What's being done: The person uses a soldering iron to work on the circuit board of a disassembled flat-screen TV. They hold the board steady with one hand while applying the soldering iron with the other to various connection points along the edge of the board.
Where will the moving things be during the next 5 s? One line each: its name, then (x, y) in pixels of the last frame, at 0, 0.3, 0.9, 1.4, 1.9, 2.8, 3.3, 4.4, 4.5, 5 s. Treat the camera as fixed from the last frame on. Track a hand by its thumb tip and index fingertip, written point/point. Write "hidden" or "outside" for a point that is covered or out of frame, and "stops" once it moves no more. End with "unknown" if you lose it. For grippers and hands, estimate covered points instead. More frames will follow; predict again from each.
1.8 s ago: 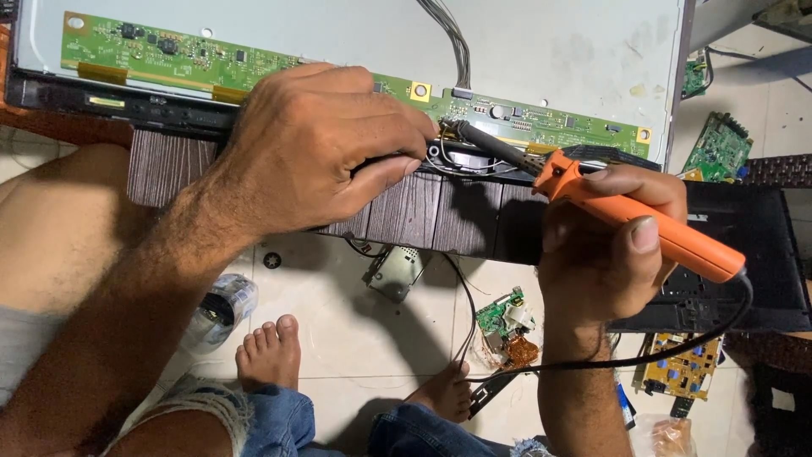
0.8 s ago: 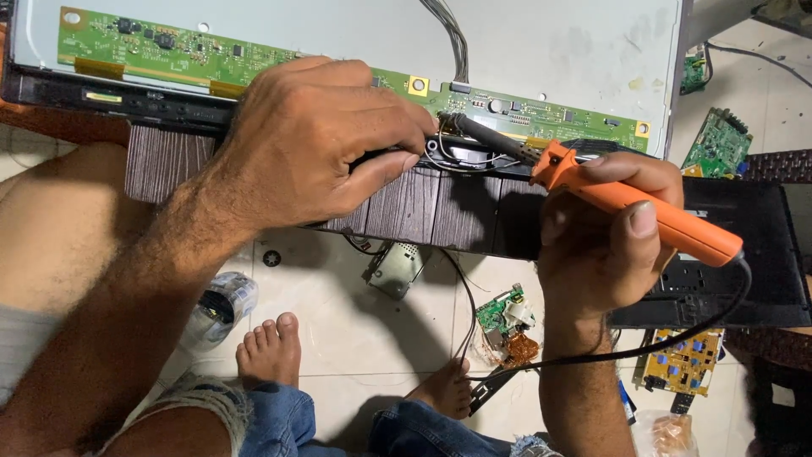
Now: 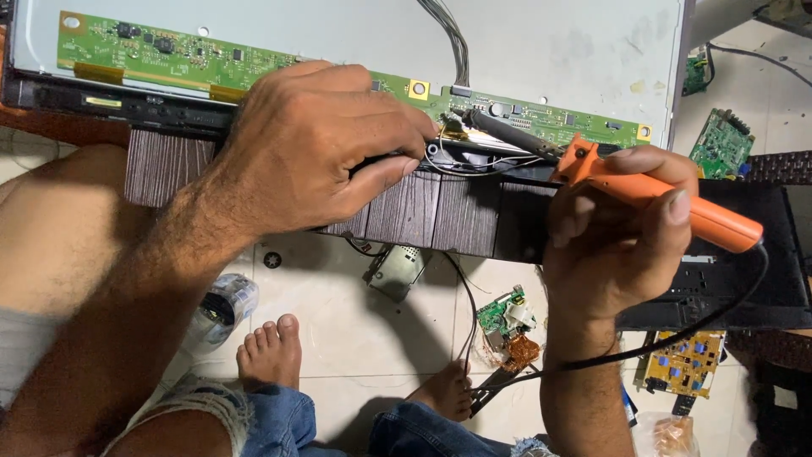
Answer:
orange soldering iron: (615, 180) (611, 177) (604, 179) (603, 180) (611, 182) (600, 182) (602, 183) (603, 195) (613, 238) (625, 211)
left hand: (420, 154)/(417, 150) (421, 157)/(420, 148) (421, 156)/(420, 147) (418, 156)/(420, 147) (417, 157)/(420, 148) (419, 156)/(418, 149) (418, 155)/(419, 150) (414, 110)/(406, 141) (397, 104)/(402, 137) (415, 110)/(408, 136)
right hand: (680, 198)/(624, 172) (676, 192)/(615, 170) (667, 193)/(611, 170) (666, 195)/(610, 172) (677, 196)/(617, 175) (662, 199)/(614, 178) (660, 201)/(613, 178) (663, 202)/(615, 199) (623, 222)/(563, 252) unknown

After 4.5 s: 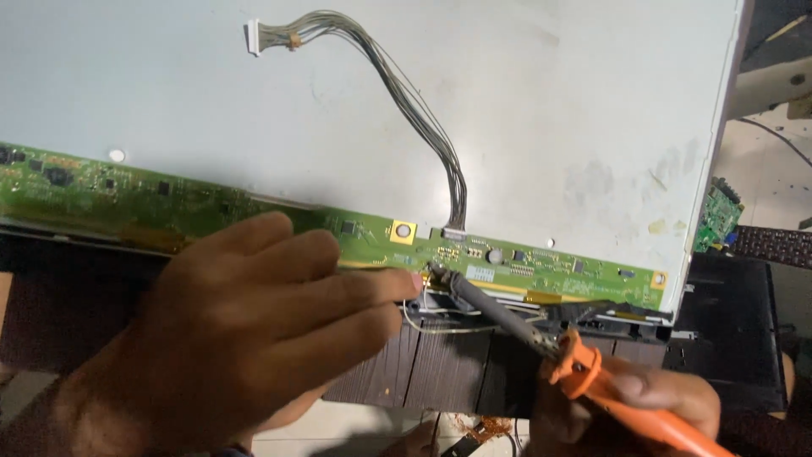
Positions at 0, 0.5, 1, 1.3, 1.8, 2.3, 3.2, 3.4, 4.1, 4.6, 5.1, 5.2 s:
orange soldering iron: (612, 396) (631, 386) (658, 372) (660, 354) (652, 344) (615, 342) (605, 347) (604, 345) (602, 367) (626, 362) (633, 363) (634, 362)
left hand: (366, 299)/(371, 329) (387, 325)/(380, 316) (375, 312)/(375, 326) (376, 310)/(384, 330) (383, 326)/(405, 311) (387, 323)/(403, 312) (386, 324)/(395, 319) (385, 327)/(395, 322) (384, 326)/(393, 318) (382, 323)/(384, 327) (385, 327)/(396, 314) (387, 327)/(391, 313)

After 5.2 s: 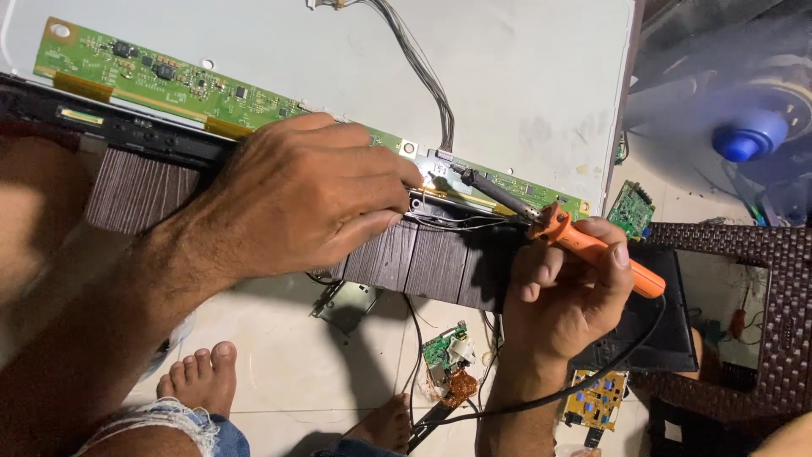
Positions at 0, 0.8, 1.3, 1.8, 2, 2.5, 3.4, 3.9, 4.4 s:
orange soldering iron: (568, 235) (554, 237) (547, 237) stops
left hand: (398, 216)/(404, 200) (411, 154)/(404, 163) (410, 157)/(401, 167) (409, 158)/(399, 169) (408, 158)/(399, 170) (412, 158)/(398, 169) (416, 161)/(397, 170) (409, 159)/(402, 170) (418, 161)/(405, 169)
right hand: (615, 251)/(583, 234) (608, 251)/(570, 238) (601, 249)/(563, 236) stops

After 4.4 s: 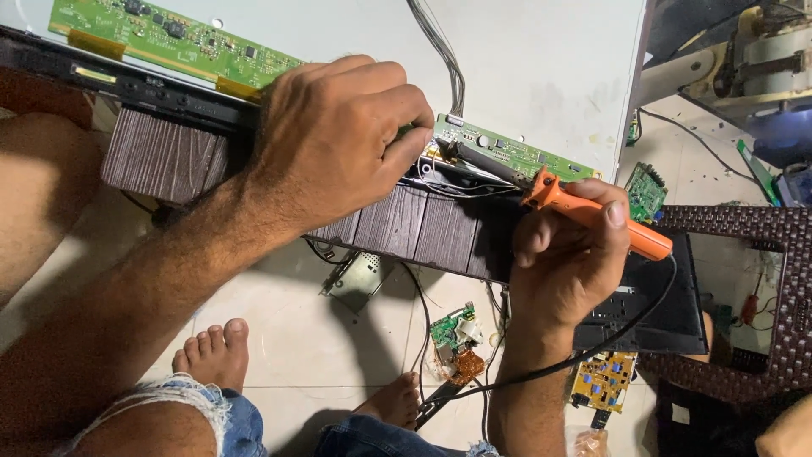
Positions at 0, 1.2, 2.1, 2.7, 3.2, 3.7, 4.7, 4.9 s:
orange soldering iron: (558, 201) (557, 200) (572, 203) (571, 204) (575, 206) (585, 207) (622, 264) (608, 243)
green spool of solder wire: hidden hidden hidden hidden hidden (353, 117) (317, 196) (320, 203)
left hand: (430, 123)/(416, 131) (434, 129)/(417, 132) (434, 131)/(419, 134) (437, 118)/(420, 120) (442, 122)/(433, 121) (413, 114)/(409, 115) (387, 193)/(382, 187) (391, 194)/(385, 188)
right hand: (615, 208)/(573, 198) (614, 209)/(572, 198) (636, 215)/(587, 202) (638, 215)/(586, 202) (642, 218)/(589, 201) (655, 223)/(601, 201) (686, 281)/(631, 253) (687, 272)/(627, 241)

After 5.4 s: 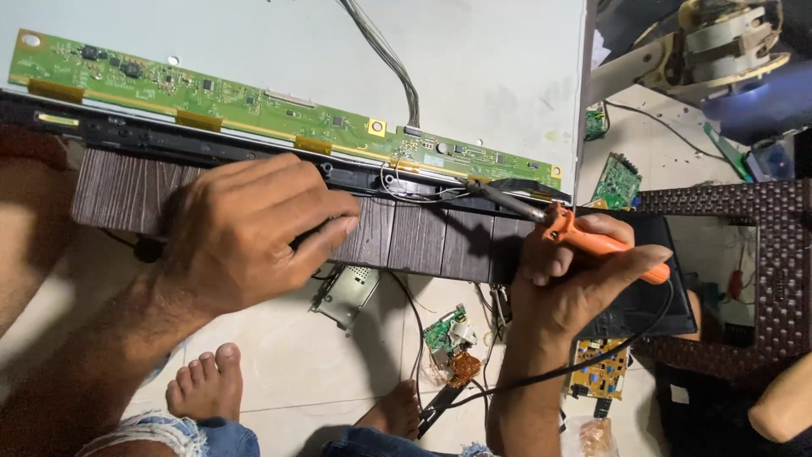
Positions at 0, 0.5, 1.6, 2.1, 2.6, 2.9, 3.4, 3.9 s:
left hand: (356, 213)/(350, 211) (371, 224)/(392, 167) (375, 219)/(402, 169) (371, 217)/(387, 180) (374, 220)/(381, 192) (370, 222)/(377, 192) (375, 219)/(376, 188) (378, 215)/(383, 185)
right hand: (658, 259)/(586, 229) (665, 257)/(594, 221) (662, 255)/(597, 220) (661, 256)/(597, 221) (662, 258)/(598, 224) (661, 260)/(597, 227) (658, 257)/(597, 223) (637, 248)/(578, 228)

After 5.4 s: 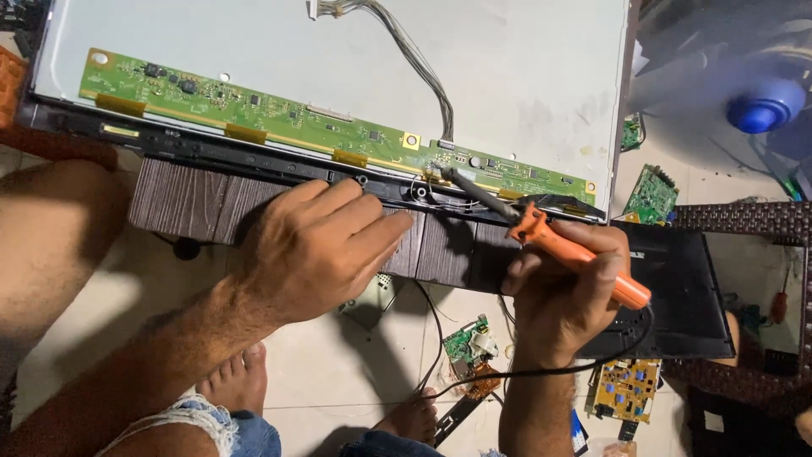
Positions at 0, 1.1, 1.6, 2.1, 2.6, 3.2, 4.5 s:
orange soldering iron: (546, 237) (550, 235) (608, 337) (533, 409) (402, 322) (410, 296) (401, 276)
green spool of solder wire: hidden hidden (241, 292) (180, 216) (220, 237) (234, 239) (242, 240)
left hand: (410, 216)/(390, 230) (406, 219)/(389, 235) (320, 291)/(320, 298) (254, 201)/(259, 205) (292, 216)/(286, 216) (304, 214)/(295, 216) (313, 216)/(302, 219)
right hand: (615, 260)/(567, 234) (626, 261)/(572, 231) (706, 342)/(628, 338) (562, 430)/(516, 393) (411, 356)/(394, 317) (415, 327)/(422, 313) (400, 282)/(407, 273)

